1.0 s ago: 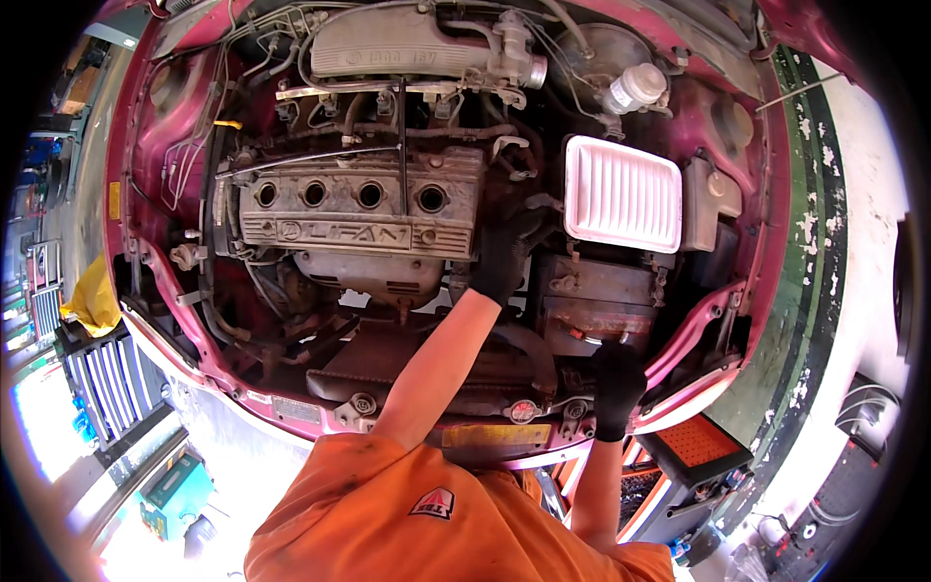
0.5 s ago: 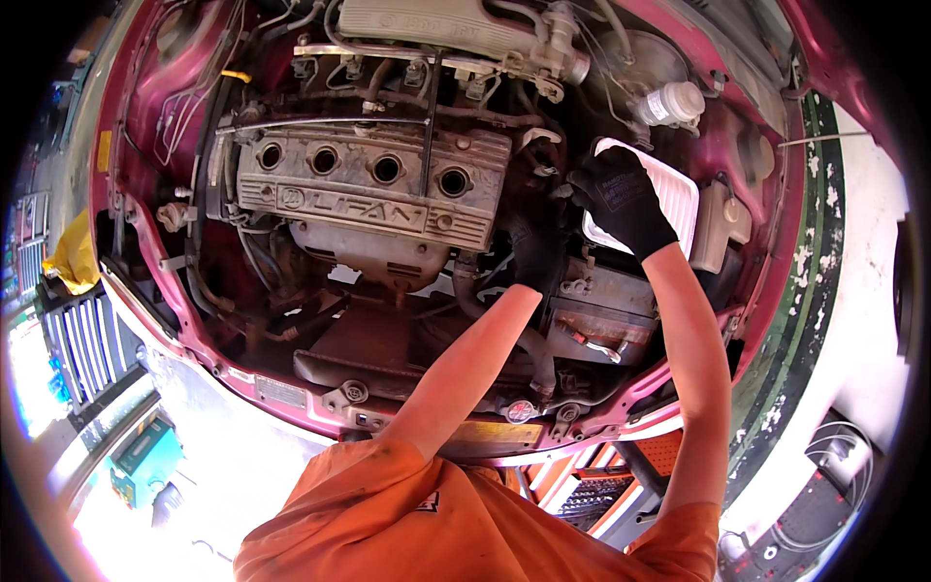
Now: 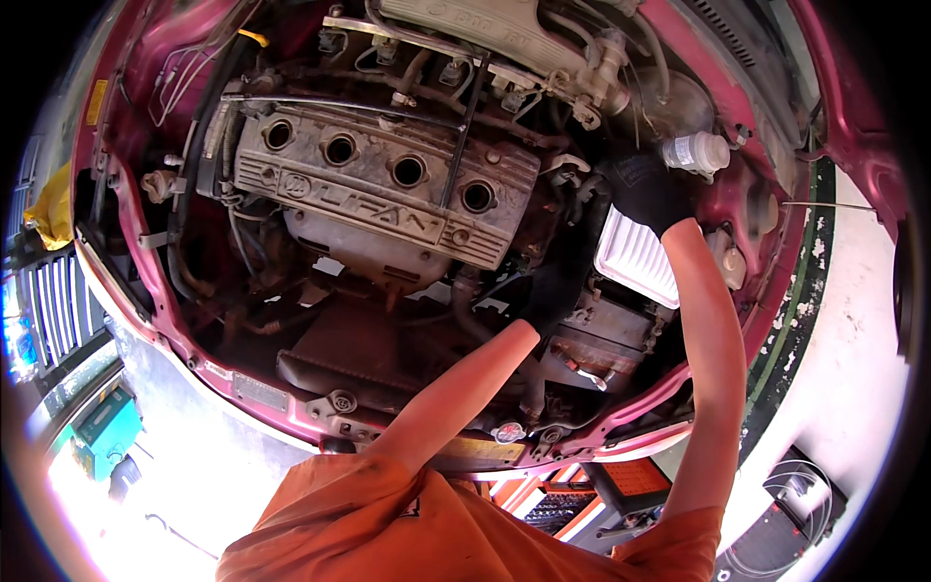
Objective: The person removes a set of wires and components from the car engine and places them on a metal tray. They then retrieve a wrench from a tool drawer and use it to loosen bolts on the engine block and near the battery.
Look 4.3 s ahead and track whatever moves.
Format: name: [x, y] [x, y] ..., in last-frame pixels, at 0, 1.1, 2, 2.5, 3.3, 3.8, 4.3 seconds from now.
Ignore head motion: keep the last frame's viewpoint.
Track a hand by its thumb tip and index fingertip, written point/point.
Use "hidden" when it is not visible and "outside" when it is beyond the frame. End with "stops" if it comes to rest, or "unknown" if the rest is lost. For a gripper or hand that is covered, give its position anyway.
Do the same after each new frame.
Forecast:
red-handled metal pliers: [583, 372] [583, 372] [583, 372] [583, 372] [610, 403] [615, 523] hidden
left hand: [577, 270]/[585, 235] [583, 251]/[580, 221] [582, 232]/[580, 214] [573, 222]/[579, 216] [310, 402]/[317, 386] [340, 429]/[353, 406] [352, 500]/[356, 487]
right hand: [605, 183]/[606, 171] [587, 137]/[589, 132] [588, 156]/[592, 154] [626, 429]/[621, 422] [599, 421]/[614, 414] [612, 517]/[610, 519] [627, 470]/[632, 468]

